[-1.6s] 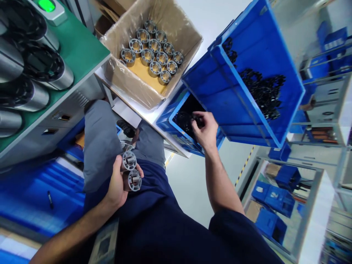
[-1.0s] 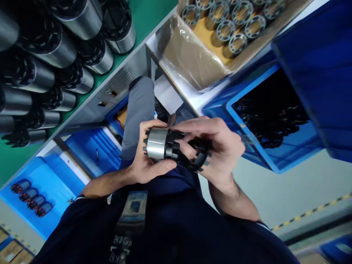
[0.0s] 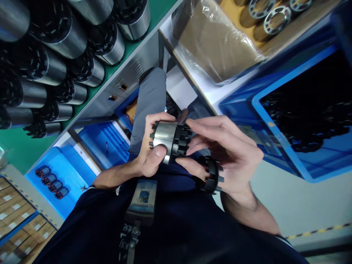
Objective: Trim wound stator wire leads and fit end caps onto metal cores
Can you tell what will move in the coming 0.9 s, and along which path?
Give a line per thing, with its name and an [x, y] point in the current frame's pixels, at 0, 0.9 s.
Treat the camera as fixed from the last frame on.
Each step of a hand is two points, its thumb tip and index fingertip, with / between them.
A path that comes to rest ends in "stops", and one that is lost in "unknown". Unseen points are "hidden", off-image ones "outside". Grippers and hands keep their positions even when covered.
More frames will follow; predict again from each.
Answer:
pair of metal stator cores: [164, 140] [179, 142]
bunch of black plastic end caps: [210, 175] [245, 158]
black plastic end cap: [182, 140] [191, 138]
left hand: [161, 159]/[171, 119] [180, 144]/[189, 126]
right hand: [172, 165]/[190, 122] [276, 88]/[192, 94]

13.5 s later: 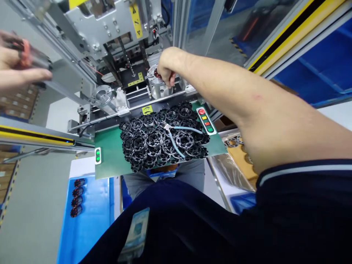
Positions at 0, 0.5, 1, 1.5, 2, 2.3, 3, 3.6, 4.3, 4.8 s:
copper-wound stator: hidden [102, 176] [109, 164] stops
copper-wound stator: [159, 73] [121, 88] [105, 157] [108, 152] stops
metal core with black end caps: hidden [157, 139] [157, 140] [156, 141] [153, 144] [147, 169] [146, 170] [142, 142] [165, 63] [164, 69]
metal core with black end caps: hidden [142, 143] [142, 144] [142, 144] [125, 157] [131, 186] [132, 178] [133, 173] [120, 172] [118, 175]
right hand: [155, 86]/[162, 85] [120, 105]/[129, 94] [100, 171]/[100, 164] [156, 154]/[158, 142] [139, 175]/[144, 137] [123, 207]/[133, 160] [116, 180]/[134, 164] [132, 153]/[132, 137] [164, 78]/[156, 65] [159, 72]/[159, 72]

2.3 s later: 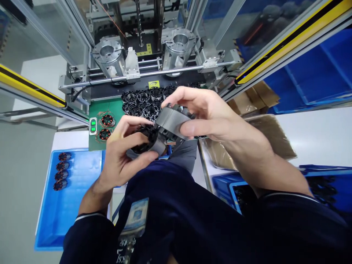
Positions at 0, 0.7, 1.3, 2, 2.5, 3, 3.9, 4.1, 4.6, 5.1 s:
metal core with black end caps: [173, 122] [164, 129] [161, 102] [187, 27] [185, 34] [184, 31] [184, 30] [182, 32] [182, 44] [182, 44]
metal core with black end caps: [149, 142] [145, 138] [143, 136] [126, 136] [125, 135] [123, 144] [125, 154] [127, 153] [128, 151] [121, 138]
right hand: [175, 131]/[159, 110] [144, 123]/[154, 120] [159, 102]/[152, 93] [182, 45]/[177, 25] [180, 34]/[179, 35] [186, 43]/[180, 29] [185, 45]/[177, 29] [180, 41]/[177, 28] [144, 1]/[149, 28] [135, 29]/[136, 37]

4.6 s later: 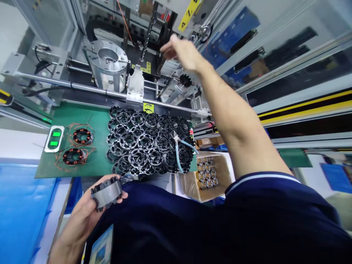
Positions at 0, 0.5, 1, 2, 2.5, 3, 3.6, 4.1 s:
metal core with black end caps: [107, 193] [108, 196] [113, 221] [110, 51] [107, 52] [107, 52] [106, 60] [106, 60]
left hand: [94, 196]/[114, 176] [84, 208]/[121, 183] [87, 231]/[111, 175] [40, 152]/[43, 149] [47, 152]/[49, 151] [48, 152]/[50, 151] [46, 152]/[50, 152] [42, 151]/[44, 150]
right hand: [167, 31]/[160, 54] [156, 56]/[151, 61] outside/[118, 225] [112, 66]/[105, 47] [114, 65]/[105, 48] [106, 67]/[103, 47] outside/[68, 21] unknown

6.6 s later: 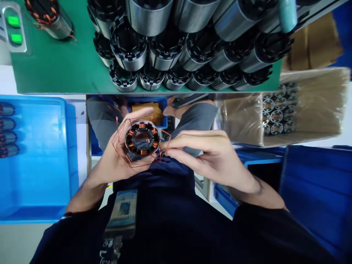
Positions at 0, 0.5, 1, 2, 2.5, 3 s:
copper-wound stator: [142, 139] [137, 145] [139, 141] [143, 135] [131, 130] [141, 129]
left hand: [161, 161]/[152, 114] [166, 154]/[148, 129] unknown
right hand: [163, 155]/[149, 154] [204, 151]/[195, 161] [176, 142]/[173, 140] [157, 140]/[156, 138] [156, 143]/[160, 133] [152, 135]/[153, 125]

